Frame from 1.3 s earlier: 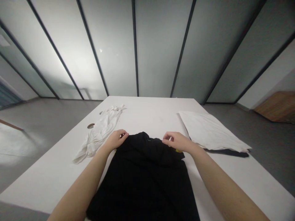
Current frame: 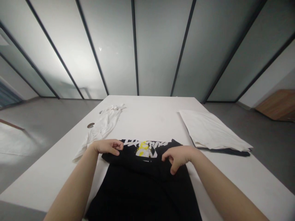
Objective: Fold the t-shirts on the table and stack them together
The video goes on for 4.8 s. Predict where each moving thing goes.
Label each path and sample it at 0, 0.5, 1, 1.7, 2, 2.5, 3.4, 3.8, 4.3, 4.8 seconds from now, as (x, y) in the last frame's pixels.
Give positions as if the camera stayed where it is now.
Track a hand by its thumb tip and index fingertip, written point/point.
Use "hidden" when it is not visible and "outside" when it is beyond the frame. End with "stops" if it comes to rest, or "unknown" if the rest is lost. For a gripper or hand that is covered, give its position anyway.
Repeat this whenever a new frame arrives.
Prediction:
black printed t-shirt: (145, 179) (145, 168) (146, 167) (145, 168) (146, 168) (147, 167) (148, 165) (149, 170) (149, 165) (149, 166)
left hand: (120, 157)/(117, 152) (111, 123)/(108, 117) (138, 144)/(138, 137) (114, 127)/(114, 128) (114, 128)/(112, 125) (113, 125)/(111, 121) (140, 129)/(138, 126) (141, 144)/(136, 136) (140, 126)/(137, 121) (144, 139)/(140, 132)
right hand: (174, 176)/(164, 167) (171, 123)/(175, 113) (155, 148)/(155, 138) (171, 127)/(167, 129) (171, 124)/(169, 127) (174, 121)/(177, 113) (157, 127)/(157, 123) (156, 145)/(161, 137) (153, 126)/(159, 122) (147, 141)/(154, 130)

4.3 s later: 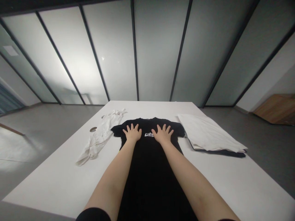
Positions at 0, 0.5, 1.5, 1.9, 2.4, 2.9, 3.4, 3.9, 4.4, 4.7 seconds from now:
left hand: (141, 129)/(137, 125) (145, 142)/(141, 135) (116, 131)/(113, 130) (116, 129)/(114, 129) (125, 127)/(120, 124) (135, 123)/(133, 124) (130, 131)/(128, 130) (138, 131)/(137, 132) (139, 129)/(138, 127) (131, 127)/(135, 129)
right hand: (153, 129)/(158, 125) (148, 144)/(154, 134) (177, 130)/(179, 128) (176, 129)/(176, 128) (168, 129)/(166, 128) (155, 136)/(156, 130) (156, 135)/(157, 130) (157, 134)/(158, 128) (157, 131)/(159, 126) (158, 131)/(158, 126)

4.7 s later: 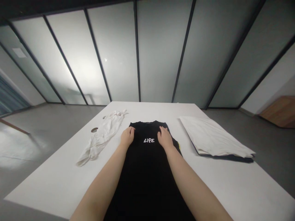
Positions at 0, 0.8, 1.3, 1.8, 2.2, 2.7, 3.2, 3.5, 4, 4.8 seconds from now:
left hand: (132, 128)/(136, 130) (142, 149)/(141, 145) (141, 141)/(138, 134) (143, 135)/(138, 134) (145, 129)/(140, 124) (138, 132)/(135, 129) (122, 137)/(124, 134) (125, 137)/(129, 134) (138, 142)/(135, 135) (145, 135)/(140, 128)
right hand: (159, 133)/(159, 127) (153, 144)/(155, 136) unknown

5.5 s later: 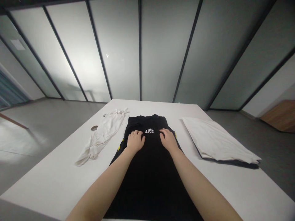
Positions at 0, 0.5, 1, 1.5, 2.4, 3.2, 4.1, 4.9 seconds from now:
black printed t-shirt: (150, 166) (149, 170) stops
left hand: (144, 137)/(142, 135) (134, 135)/(132, 132) (132, 129)/(131, 132) (127, 137)/(132, 133) (127, 138)/(132, 133) (141, 146)/(136, 138) (140, 145)/(134, 137) (136, 142)/(132, 136)
right hand: (162, 133)/(159, 131) (159, 144)/(159, 139) (160, 143)/(159, 139) (159, 143)/(159, 139) (159, 143)/(159, 139) (159, 142)/(161, 135) (151, 147)/(159, 136) (152, 142)/(158, 135)

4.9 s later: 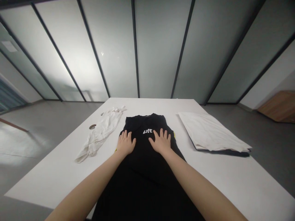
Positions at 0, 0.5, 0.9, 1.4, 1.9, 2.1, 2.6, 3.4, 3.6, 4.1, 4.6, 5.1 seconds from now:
black printed t-shirt: (147, 166) (147, 152) (147, 149) (148, 163) (147, 163) (147, 163) (148, 159) (149, 154) (149, 155) (149, 154) (148, 158) (146, 167)
left hand: (134, 139)/(130, 132) (136, 127)/(133, 123) (132, 122)/(133, 119) (133, 147)/(132, 139) (126, 141)/(122, 135) (134, 137)/(129, 129) (139, 129)/(136, 124) (130, 129)/(131, 128) (130, 129)/(131, 127) (133, 128)/(133, 125) (133, 132)/(132, 129) (134, 146)/(132, 138)
right hand: (149, 138)/(155, 131) (149, 127)/(154, 122) (154, 122)/(155, 119) (154, 151)/(155, 141) (164, 148)/(165, 141) (160, 138)/(163, 129) (155, 129)/(158, 124) (162, 127)/(162, 125) (164, 128)/(163, 126) (165, 126)/(164, 122) (162, 130)/(160, 128) (162, 152)/(161, 143)

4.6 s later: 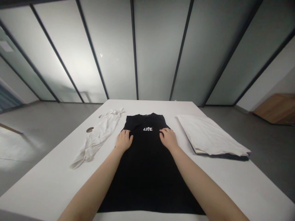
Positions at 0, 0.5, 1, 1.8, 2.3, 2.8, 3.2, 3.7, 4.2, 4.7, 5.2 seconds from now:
black printed t-shirt: (147, 162) (145, 172) (146, 172) (149, 166) (148, 166) (145, 165) (144, 165) (144, 165) (145, 165) (143, 160) (143, 159)
left hand: (131, 136)/(130, 132) (133, 150)/(130, 141) (164, 139)/(164, 136) (159, 120)/(160, 122) (148, 120)/(146, 118) (146, 123)/(147, 120) (150, 130)/(148, 124) (146, 126)/(149, 125) (151, 129)/(151, 128) (157, 131)/(154, 125) (156, 130)/(154, 124)
right hand: (161, 133)/(159, 131) (161, 156)/(160, 146) (173, 151)/(176, 144) (169, 154)/(168, 147) (166, 174)/(158, 163) (160, 209)/(149, 195) (157, 171)/(154, 166) (167, 161)/(165, 155) (161, 160)/(157, 153) (149, 181)/(148, 159) (147, 191)/(145, 164)

